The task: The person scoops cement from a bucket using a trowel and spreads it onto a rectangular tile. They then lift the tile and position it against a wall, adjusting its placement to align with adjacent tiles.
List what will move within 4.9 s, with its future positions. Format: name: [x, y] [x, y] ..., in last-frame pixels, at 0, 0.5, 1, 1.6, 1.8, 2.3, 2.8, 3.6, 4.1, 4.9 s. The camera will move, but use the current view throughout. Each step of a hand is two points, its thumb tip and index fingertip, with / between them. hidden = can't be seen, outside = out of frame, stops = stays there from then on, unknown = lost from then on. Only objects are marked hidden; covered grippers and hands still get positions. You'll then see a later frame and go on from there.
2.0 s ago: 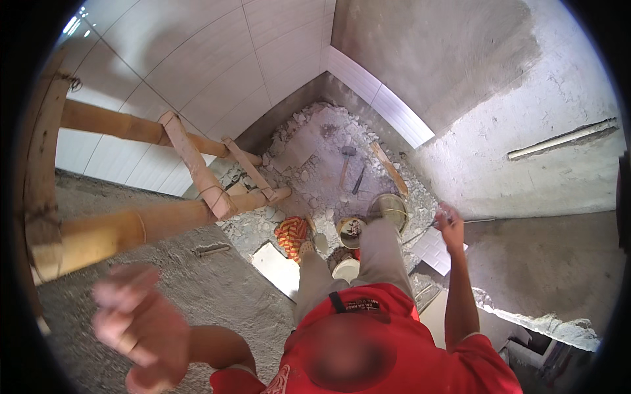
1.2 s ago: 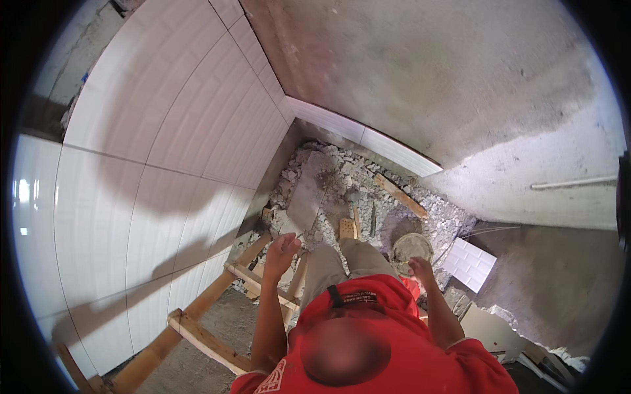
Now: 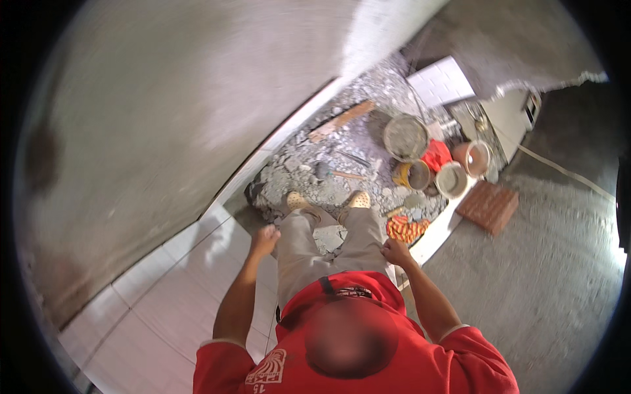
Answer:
rectangular tile with red-brown back: [487, 206] [487, 206] [487, 206] [487, 206] [488, 205] [485, 205] [482, 210] [382, 160] [337, 151] [324, 149]
left hand: [279, 234]/[274, 232] [299, 260]/[293, 257] [282, 230]/[276, 230] [260, 242]/[257, 236] [276, 225]/[267, 226] [288, 225]/[280, 232] [281, 218]/[276, 223] [336, 151]/[328, 142] [306, 149]/[298, 149] [283, 150]/[292, 147]
right hand: [381, 251]/[385, 248] [385, 255]/[384, 255] [396, 244]/[396, 243] [486, 230]/[495, 229] [488, 227]/[493, 228] [493, 226]/[495, 232] [492, 221]/[498, 226] [419, 173]/[420, 175] [371, 146]/[373, 145] [361, 157]/[363, 151]

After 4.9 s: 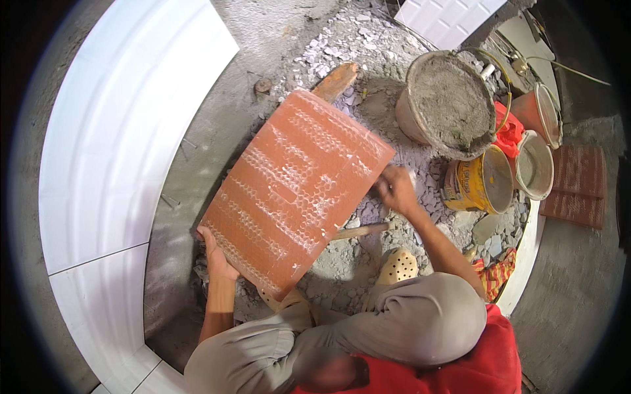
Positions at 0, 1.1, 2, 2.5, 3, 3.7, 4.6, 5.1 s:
rectangular tile with red-brown back: [296, 192] [265, 183] [298, 189] [290, 202] [271, 212] [268, 216] [287, 217] [293, 218]
rubber mallet with wooden handle: [355, 232] [325, 256] [491, 262] [503, 258] stops
short wooden plank: [330, 86] [330, 86] [330, 86] [330, 86] [295, 109] [307, 113] [364, 168] [373, 162]
left hand: [199, 225]/[223, 210] [186, 226]/[212, 206] [216, 221]/[238, 209] [205, 238]/[229, 220] [189, 260]/[212, 239] [180, 271]/[201, 248] [197, 229]/[223, 219] [206, 228]/[211, 228]
right hand: [374, 182]/[374, 167] [351, 253]/[354, 241] [470, 285]/[471, 291] [448, 226]/[455, 218] [316, 114]/[295, 97] [310, 125]/[287, 109] [384, 188]/[380, 159] [440, 250]/[448, 245]

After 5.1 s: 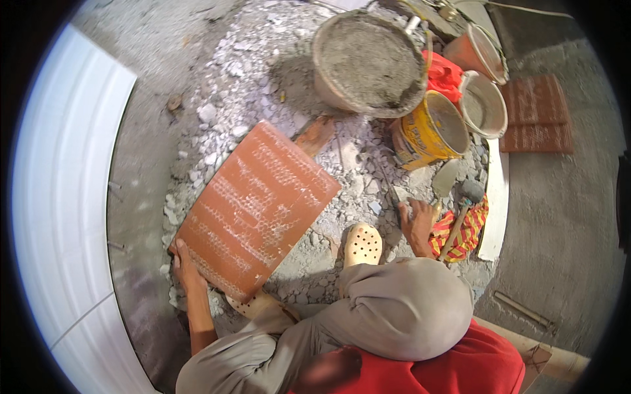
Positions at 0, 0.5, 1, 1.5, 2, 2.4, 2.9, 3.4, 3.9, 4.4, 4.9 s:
wooden-handled trowel: [444, 184] [446, 186] [508, 133] [467, 80] [389, 131] [394, 58] [385, 65] [387, 97] [366, 101] [362, 103] [370, 94]
left hand: [179, 242]/[184, 240] [183, 239]/[181, 240] [172, 240]/[156, 244] [186, 218]/[173, 212] [192, 233]/[179, 229] [210, 259]/[196, 259] [208, 257]/[197, 255] [206, 256]/[196, 254] [207, 255]/[197, 253] [208, 259]/[198, 261] [212, 261]/[207, 267]
right hand: [405, 206]/[413, 199] [432, 211]/[438, 220] [465, 186]/[483, 179] [458, 140]/[468, 120] [413, 174]/[414, 167] [433, 100]/[436, 92] [415, 113]/[418, 101] [404, 110]/[406, 101] [388, 100]/[393, 107] [405, 100]/[415, 119] [426, 107]/[422, 117]

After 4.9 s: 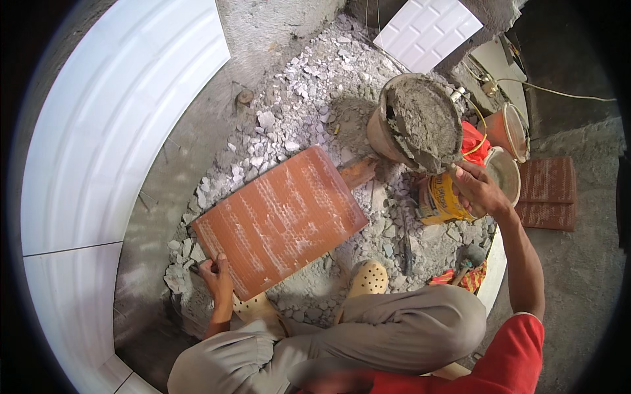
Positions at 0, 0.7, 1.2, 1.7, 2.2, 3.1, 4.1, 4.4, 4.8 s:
wooden-handled trowel: [428, 148] [380, 149] [317, 202] [334, 211] [324, 220] [338, 209] [428, 117] [432, 136] [429, 145]
right hand: [460, 169]/[453, 178] [434, 199]/[426, 182] [354, 239]/[353, 217] [376, 231]/[381, 235] [374, 230]/[376, 223] [368, 223]/[382, 219] [463, 134]/[462, 133] [449, 156]/[460, 161] [422, 156]/[433, 163]

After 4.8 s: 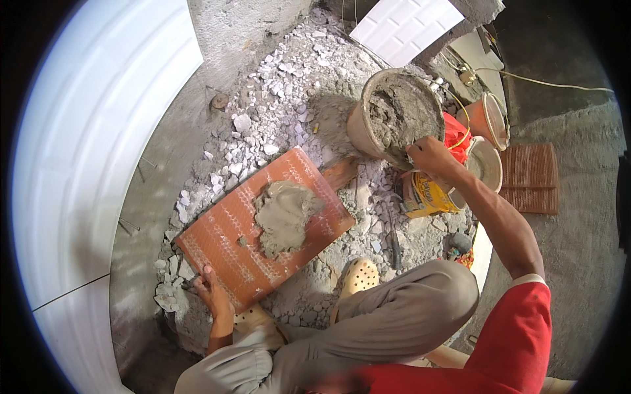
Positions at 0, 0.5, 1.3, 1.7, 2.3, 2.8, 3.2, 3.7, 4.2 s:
wooden-handled trowel: [412, 141] [402, 145] [410, 130] [291, 213] [289, 212] [307, 204] [327, 200] [333, 192] [317, 182]
right hand: [407, 152]/[416, 158] [405, 146]/[405, 154] [449, 157]/[446, 162] [336, 229]/[329, 216] [346, 229]/[341, 215] [354, 214]/[356, 207] [365, 209]/[376, 201] [372, 196]/[387, 200] [354, 192]/[363, 184]

